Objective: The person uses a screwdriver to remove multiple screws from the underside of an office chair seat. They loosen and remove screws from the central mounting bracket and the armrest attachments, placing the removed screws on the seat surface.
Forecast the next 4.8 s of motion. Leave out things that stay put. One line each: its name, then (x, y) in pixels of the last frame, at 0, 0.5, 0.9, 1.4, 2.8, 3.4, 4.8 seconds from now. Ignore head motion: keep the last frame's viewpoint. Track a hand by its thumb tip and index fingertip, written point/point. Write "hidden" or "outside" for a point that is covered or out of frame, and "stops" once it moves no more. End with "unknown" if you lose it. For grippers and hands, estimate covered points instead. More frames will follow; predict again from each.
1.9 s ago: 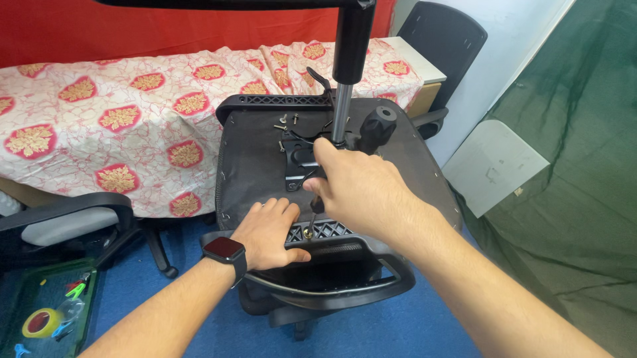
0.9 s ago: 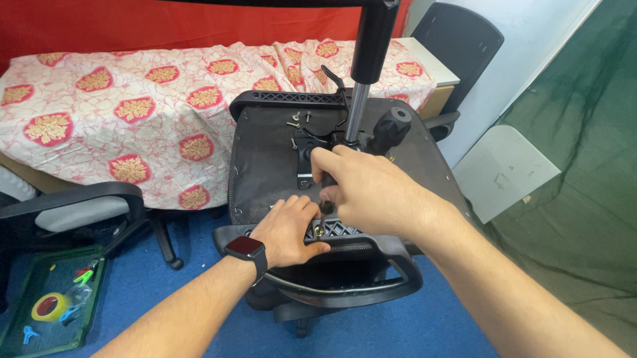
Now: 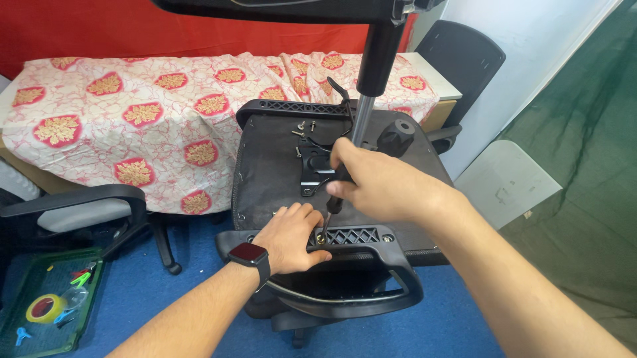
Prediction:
black-handled screwdriver: (336, 200) (334, 202) (334, 206) (338, 206) (337, 207) (339, 211) (345, 210)
right hand: (333, 188)/(342, 169) (331, 203)/(327, 181) (319, 184)/(343, 174) (331, 188)/(357, 169) (338, 192)/(360, 183) (339, 194)/(353, 185) (345, 226)/(330, 214)

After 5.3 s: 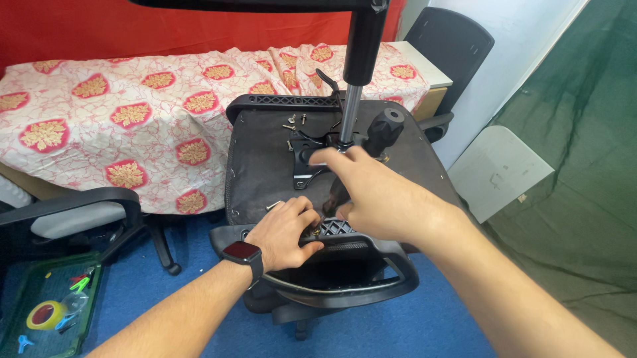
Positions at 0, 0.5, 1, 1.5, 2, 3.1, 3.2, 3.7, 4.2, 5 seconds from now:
right hand: (334, 211)/(309, 160) (320, 195)/(339, 155) (342, 191)/(358, 187) (335, 192)/(352, 184) (333, 210)/(318, 197) (334, 190)/(363, 165) (339, 186)/(353, 173) (334, 202)/(328, 183) (333, 213)/(310, 190) (321, 199)/(316, 163)

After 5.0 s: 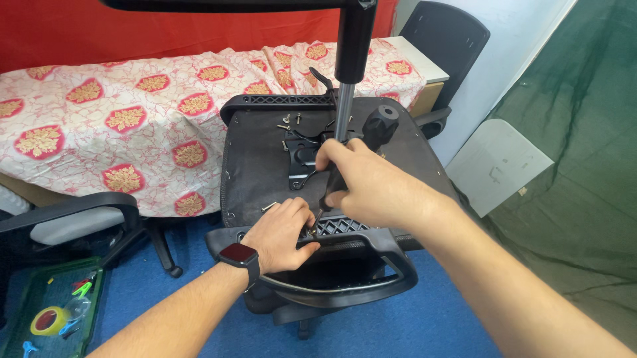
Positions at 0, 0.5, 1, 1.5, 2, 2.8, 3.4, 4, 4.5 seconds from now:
metal screw with washer: (312, 232) (311, 232) (311, 231) (300, 230) (298, 228) (304, 229) stops
right hand: (316, 198)/(310, 161) (329, 190)/(353, 169) (336, 184)/(351, 175) (318, 198)/(310, 181) (311, 203)/(302, 160) (333, 196)/(325, 176) (327, 181)/(346, 143) (331, 181)/(354, 176) (338, 189)/(352, 176)

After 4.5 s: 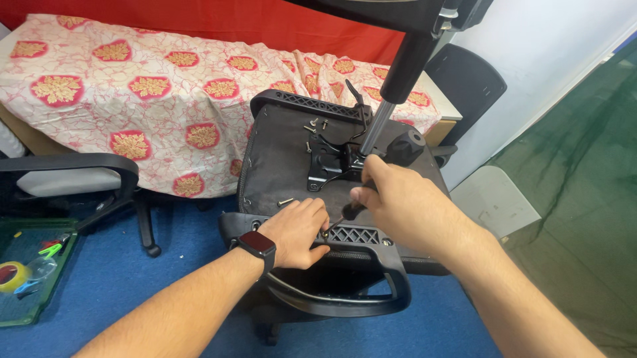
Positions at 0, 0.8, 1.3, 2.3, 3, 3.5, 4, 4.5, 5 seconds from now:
right hand: (363, 199)/(377, 190) (367, 190)/(384, 190) (354, 196)/(375, 175) (345, 198)/(364, 176) (351, 183)/(380, 181) (368, 183)/(382, 189) (371, 196)/(391, 197) (369, 191)/(379, 191) (375, 217)/(347, 206)

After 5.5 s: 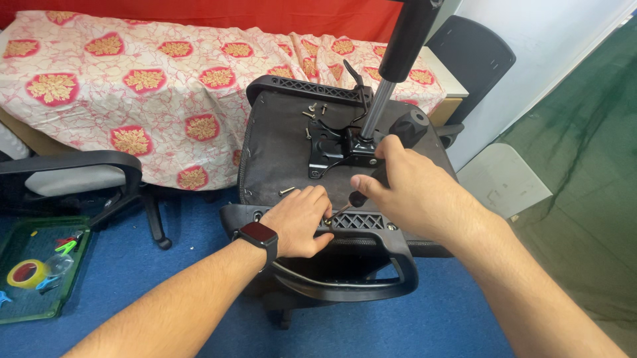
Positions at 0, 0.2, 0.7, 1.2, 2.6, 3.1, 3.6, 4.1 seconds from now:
right hand: (356, 178)/(385, 151) (366, 175)/(396, 177) (364, 188)/(366, 167) (359, 179)/(371, 168) (350, 178)/(378, 169) (358, 197)/(351, 178) (348, 201)/(340, 179) (355, 178)/(391, 157)

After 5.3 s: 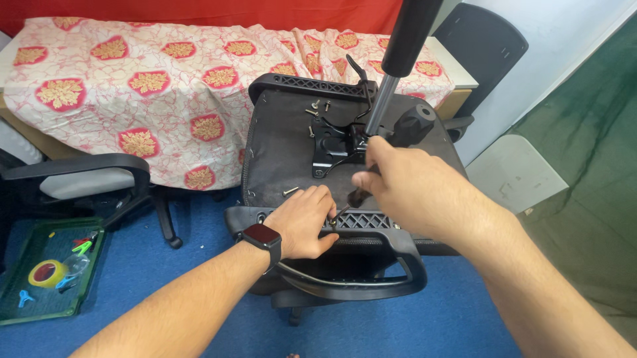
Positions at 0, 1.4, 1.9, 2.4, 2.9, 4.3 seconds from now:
black-handled screwdriver: (360, 195) (364, 196) (412, 193) (423, 190) (429, 193) (438, 200)
metal screw with washer: (332, 222) (334, 223) (324, 213) hidden hidden (298, 181)
left hand: (336, 239)/(330, 216) (336, 239)/(330, 216) (331, 218)/(324, 214) (335, 215)/(324, 208) (301, 183)/(294, 183) (377, 241)/(391, 206)
right hand: (374, 185)/(388, 175) (367, 184)/(383, 180) (434, 172)/(435, 178) (447, 171)/(447, 177) (455, 178)/(453, 180) (446, 191)/(448, 172)

